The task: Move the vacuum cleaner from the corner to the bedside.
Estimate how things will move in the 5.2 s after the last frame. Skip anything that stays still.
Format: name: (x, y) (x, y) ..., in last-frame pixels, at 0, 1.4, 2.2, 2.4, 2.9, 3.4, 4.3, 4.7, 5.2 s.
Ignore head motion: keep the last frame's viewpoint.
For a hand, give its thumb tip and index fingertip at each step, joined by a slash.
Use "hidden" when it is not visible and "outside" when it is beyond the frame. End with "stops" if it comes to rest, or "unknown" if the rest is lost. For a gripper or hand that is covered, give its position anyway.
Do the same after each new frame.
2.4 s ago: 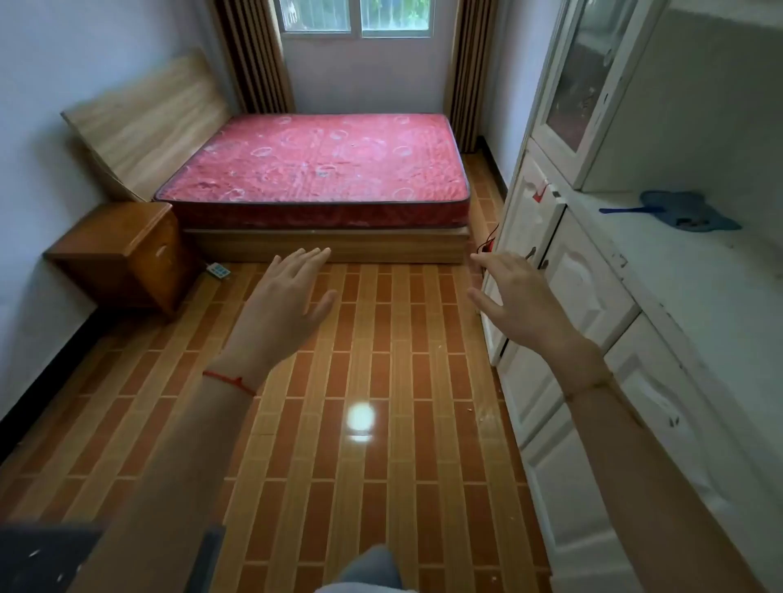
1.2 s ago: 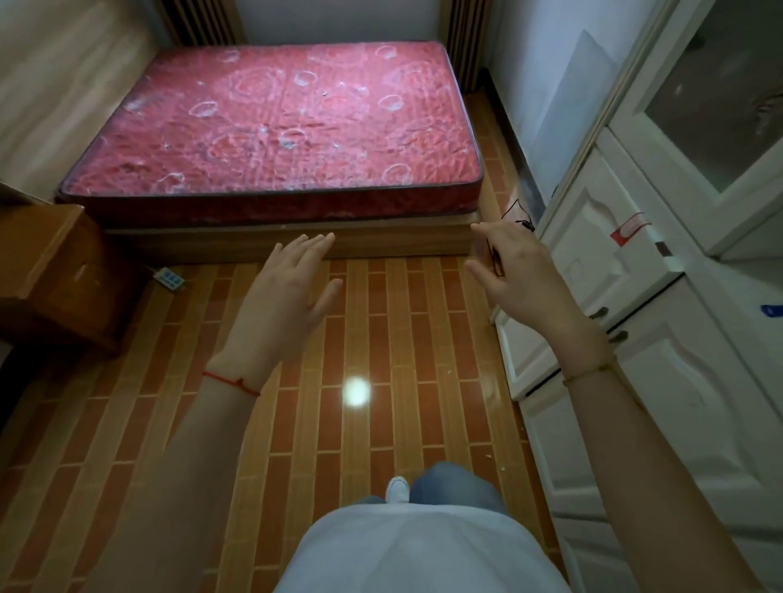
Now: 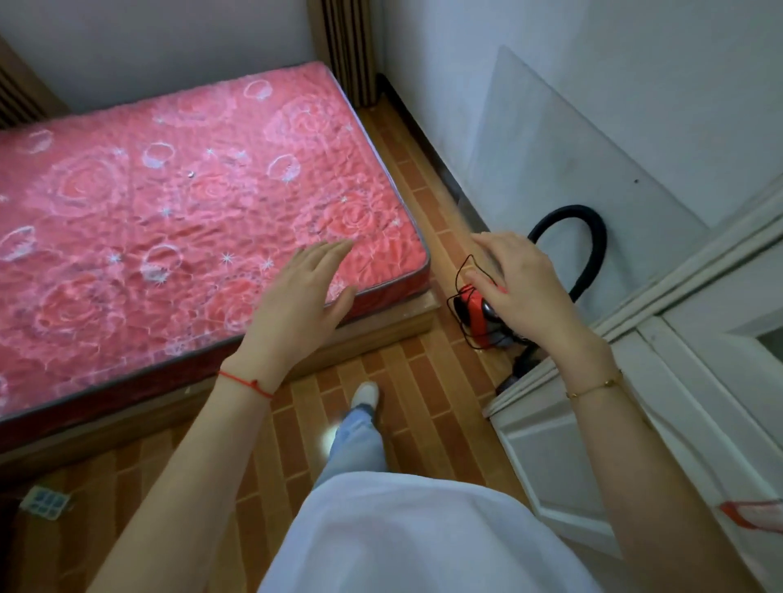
red and black vacuum cleaner: (485, 315) (485, 315) (485, 315) (485, 315) (490, 310) (488, 312) (495, 254) (484, 241) (457, 243)
black ribbed vacuum hose with wand: (587, 226) (587, 226) (587, 226) (587, 226) (553, 251) (552, 248) (613, 113) (615, 63) (569, 50)
black power plug with cord: hidden hidden hidden hidden hidden (516, 307) (536, 254) (528, 236) (504, 232)
left hand: (353, 286)/(349, 240) (482, 141)/(504, 127) (503, 256)/(517, 249) (495, 279)/(509, 273) (490, 301)/(502, 297) (489, 300)/(501, 299) (507, 235)/(515, 231) (496, 216)/(500, 212) (462, 221)/(464, 216)
right hand: (469, 270)/(475, 236) (547, 188)/(574, 182) (530, 280)/(577, 284) (521, 300)/(568, 305) (524, 314)/(559, 319) (535, 314)/(549, 314) (578, 233)/(599, 229) (578, 207)/(598, 204) (549, 194)/(566, 189)

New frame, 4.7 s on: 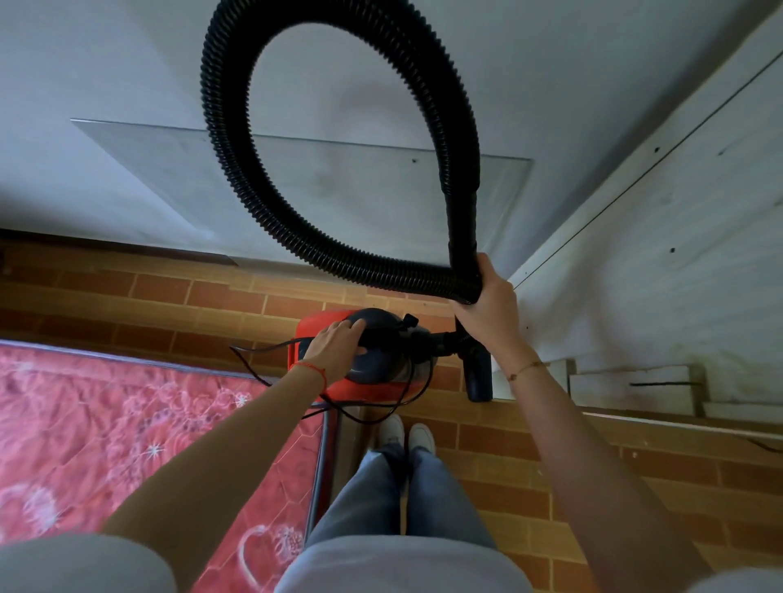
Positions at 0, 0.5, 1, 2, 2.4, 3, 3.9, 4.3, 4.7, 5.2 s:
red and black vacuum cleaner: (365, 351) (357, 397) (386, 510) outside outside outside outside outside outside outside
black ribbed vacuum hose with wand: (355, 153) (301, 212) (233, 420) outside hidden hidden outside outside outside outside
black power plug with cord: (409, 322) (400, 362) (410, 472) outside outside outside outside outside outside hidden
left hand: (362, 343)/(357, 330) (355, 410)/(347, 397) (391, 552)/(371, 524) outside outside outside outside outside outside outside
right hand: (449, 286)/(460, 262) (432, 331)/(440, 307) (437, 448)/(423, 415) outside outside outside outside outside outside outside

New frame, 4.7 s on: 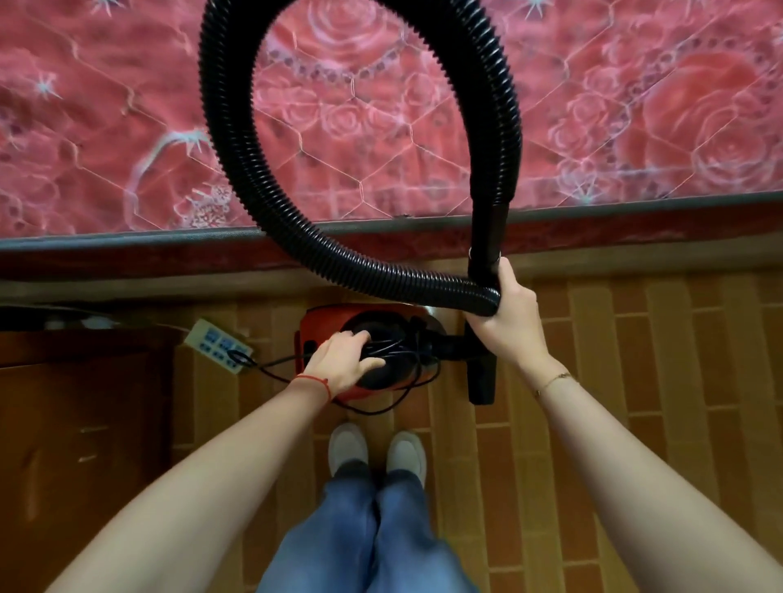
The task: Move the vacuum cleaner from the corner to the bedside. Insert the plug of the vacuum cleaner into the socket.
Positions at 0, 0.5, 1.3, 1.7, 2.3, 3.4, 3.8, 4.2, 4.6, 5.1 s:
red and black vacuum cleaner: (371, 350) (371, 341) (373, 338) (365, 329) stops
black ribbed vacuum hose with wand: (369, 141) (380, 167) (379, 172) (381, 174) (386, 176) (390, 200) stops
black power plug with cord: (417, 325) hidden hidden hidden hidden (183, 348) (183, 331) (211, 349) (216, 352) (223, 360)
left hand: (383, 355)/(367, 333) (388, 345)/(375, 323) (374, 359)/(376, 356) (376, 354)/(377, 339) (335, 374)/(335, 363) (190, 416)/(184, 409) (185, 398)/(183, 387) (220, 380)/(197, 360) (232, 367)/(199, 350) (231, 367)/(199, 350)
right hand: (463, 301)/(475, 261) (457, 297)/(469, 268) (443, 310)/(478, 264) (439, 309)/(480, 271) (423, 323)/(476, 266) (172, 376)/(190, 372) (184, 351)/(193, 350) (222, 341)/(227, 348) (210, 346)/(221, 338) (213, 357)/(215, 352)

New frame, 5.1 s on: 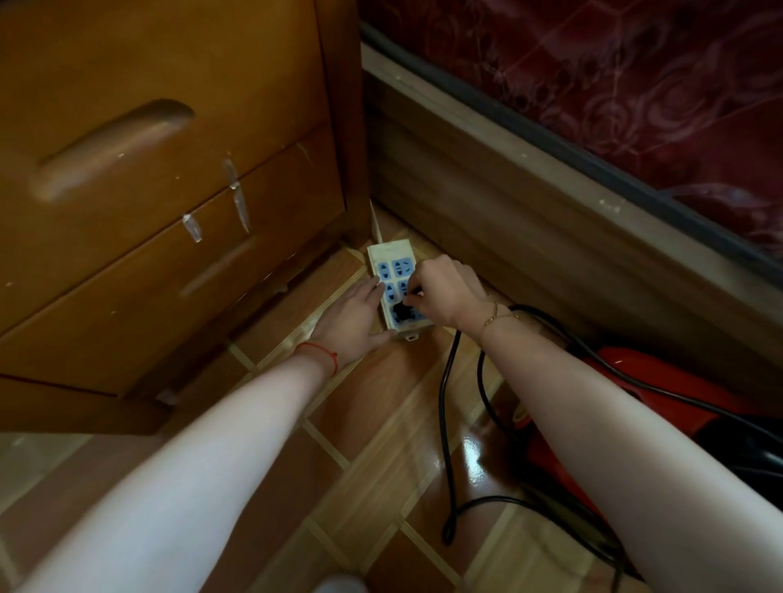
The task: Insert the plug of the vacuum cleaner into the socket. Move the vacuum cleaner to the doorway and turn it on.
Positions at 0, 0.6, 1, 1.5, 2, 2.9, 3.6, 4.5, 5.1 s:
red and black vacuum cleaner: (655, 434) (655, 434) (655, 434) (655, 434) (655, 434) (655, 434) (655, 434) (663, 472) outside
left hand: (398, 328)/(383, 275) (398, 327)/(382, 275) (396, 330)/(384, 280) (400, 330)/(383, 276) (388, 309)/(388, 261) unknown
right hand: (406, 294)/(407, 292) (399, 292)/(405, 279) (398, 290)/(400, 287) (396, 294)/(401, 283) (405, 240)/(424, 219) unknown

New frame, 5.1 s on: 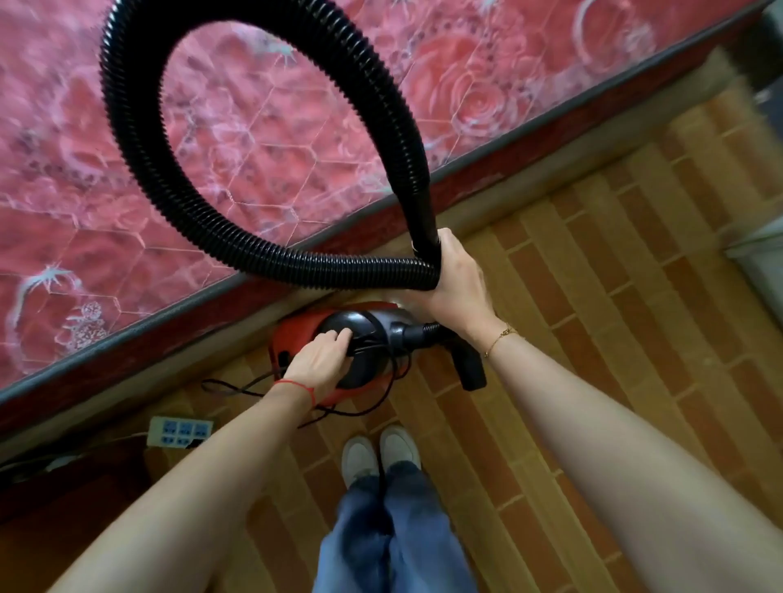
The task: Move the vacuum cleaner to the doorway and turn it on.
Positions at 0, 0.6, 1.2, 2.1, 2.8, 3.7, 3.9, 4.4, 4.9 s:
red and black vacuum cleaner: (345, 346) (441, 339) (548, 409) outside outside outside outside outside outside
black ribbed vacuum hose with wand: (275, 147) (691, 36) outside hidden hidden hidden outside outside outside
left hand: (346, 355)/(343, 345) (501, 362)/(470, 348) (631, 473)/(608, 448) outside outside outside outside outside outside
right hand: (399, 283)/(423, 255) (641, 313)/(675, 309) outside outside outside outside outside outside outside

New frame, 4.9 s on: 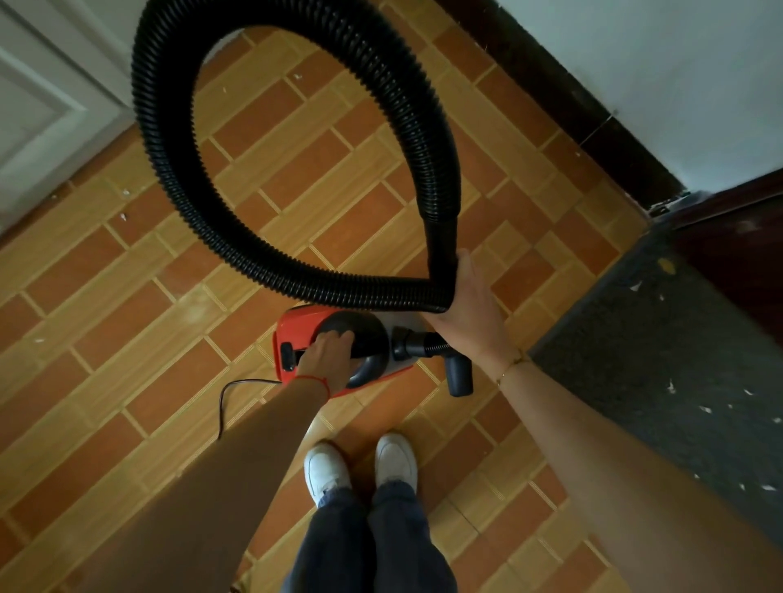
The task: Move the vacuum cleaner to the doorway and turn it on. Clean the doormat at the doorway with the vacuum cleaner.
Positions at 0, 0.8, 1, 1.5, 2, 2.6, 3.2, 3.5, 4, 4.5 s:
black ribbed vacuum hose with wand: (306, 153) (352, 170) (355, 176) (343, 196) (324, 215) (311, 220) (310, 212) (312, 202) (320, 194) (333, 261)
left hand: (353, 354)/(351, 343) (351, 362)/(361, 325) (334, 371)/(331, 326) (312, 388)/(301, 347) (312, 389)/(299, 350) (306, 393)/(304, 349) (296, 348)/(289, 309) (276, 289)/(277, 281) (215, 176)/(201, 151) (310, 237)/(311, 203)
right hand: (414, 295)/(437, 272) (409, 312)/(443, 258) (411, 324)/(445, 262) (403, 299)/(436, 263) (410, 282)/(422, 271) (397, 283)/(409, 274) (391, 260)/(399, 250) (379, 234)/(392, 218) (409, 196)/(420, 172) (358, 277)/(381, 251)

